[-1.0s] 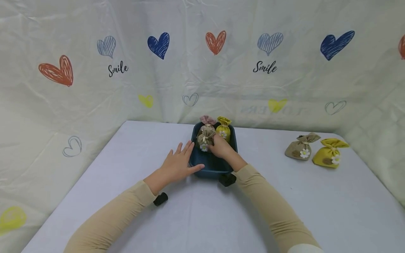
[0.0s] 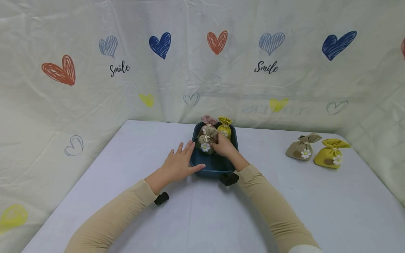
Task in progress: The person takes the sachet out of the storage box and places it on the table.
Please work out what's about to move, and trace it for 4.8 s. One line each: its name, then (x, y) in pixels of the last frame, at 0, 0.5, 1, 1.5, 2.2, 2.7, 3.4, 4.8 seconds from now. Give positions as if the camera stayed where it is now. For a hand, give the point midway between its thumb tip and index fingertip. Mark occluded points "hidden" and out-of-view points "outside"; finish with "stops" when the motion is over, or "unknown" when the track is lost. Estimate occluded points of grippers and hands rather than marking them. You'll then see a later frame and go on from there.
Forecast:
beige sachet with white flower: (208, 141) (208, 141) (208, 140) (208, 139) (208, 136) (215, 137) (223, 141) (251, 142)
right hand: (217, 139) (217, 139) (217, 142) (217, 137) (218, 136) (224, 137) (234, 141) (264, 143)

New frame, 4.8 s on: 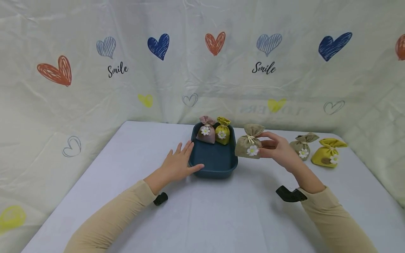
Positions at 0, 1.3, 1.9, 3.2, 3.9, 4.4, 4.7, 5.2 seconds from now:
beige sachet with white flower: (249, 143) (268, 150) (275, 157) (274, 162) (274, 162) (274, 162) (271, 162) (271, 162)
right hand: (262, 143) (281, 151) (288, 157) (286, 163) (287, 163) (290, 162) (295, 160) (295, 152)

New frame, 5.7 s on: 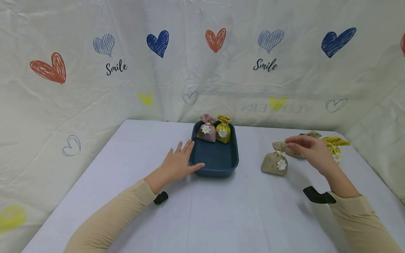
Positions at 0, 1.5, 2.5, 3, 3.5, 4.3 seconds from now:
right hand: (294, 143) (267, 126) (245, 122) (240, 119) (237, 118) (233, 122)

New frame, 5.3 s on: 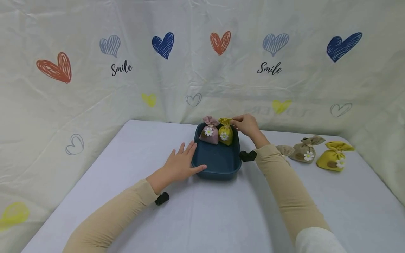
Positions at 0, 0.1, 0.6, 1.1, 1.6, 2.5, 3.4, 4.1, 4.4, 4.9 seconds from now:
yellow sachet with white flower: (226, 133) (226, 133) (227, 129) (227, 125) (228, 125) (231, 129) (251, 133) (270, 138) (280, 141) (295, 146)
right hand: (237, 120) (237, 120) (239, 115) (241, 110) (244, 111) (249, 113) (269, 117) (292, 121) (302, 124) (318, 128)

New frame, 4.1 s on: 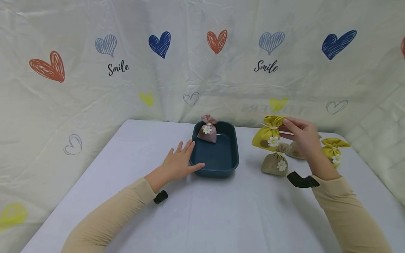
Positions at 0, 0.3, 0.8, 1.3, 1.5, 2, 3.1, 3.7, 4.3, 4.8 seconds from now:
yellow sachet with white flower: (268, 136) (278, 139) (292, 143) (301, 150) (304, 154) (309, 160) (309, 170) (309, 170) (307, 165) (307, 165)
right hand: (289, 118) (299, 121) (315, 125) (326, 133) (327, 137) (332, 147) (327, 156) (328, 158) (335, 154) (331, 150)

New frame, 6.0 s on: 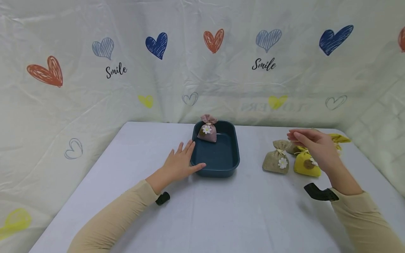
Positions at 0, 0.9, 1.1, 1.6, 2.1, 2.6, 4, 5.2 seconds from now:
right hand: (296, 134) (259, 126) (255, 124) (249, 119) (237, 116) (233, 110) (221, 121) (218, 118)

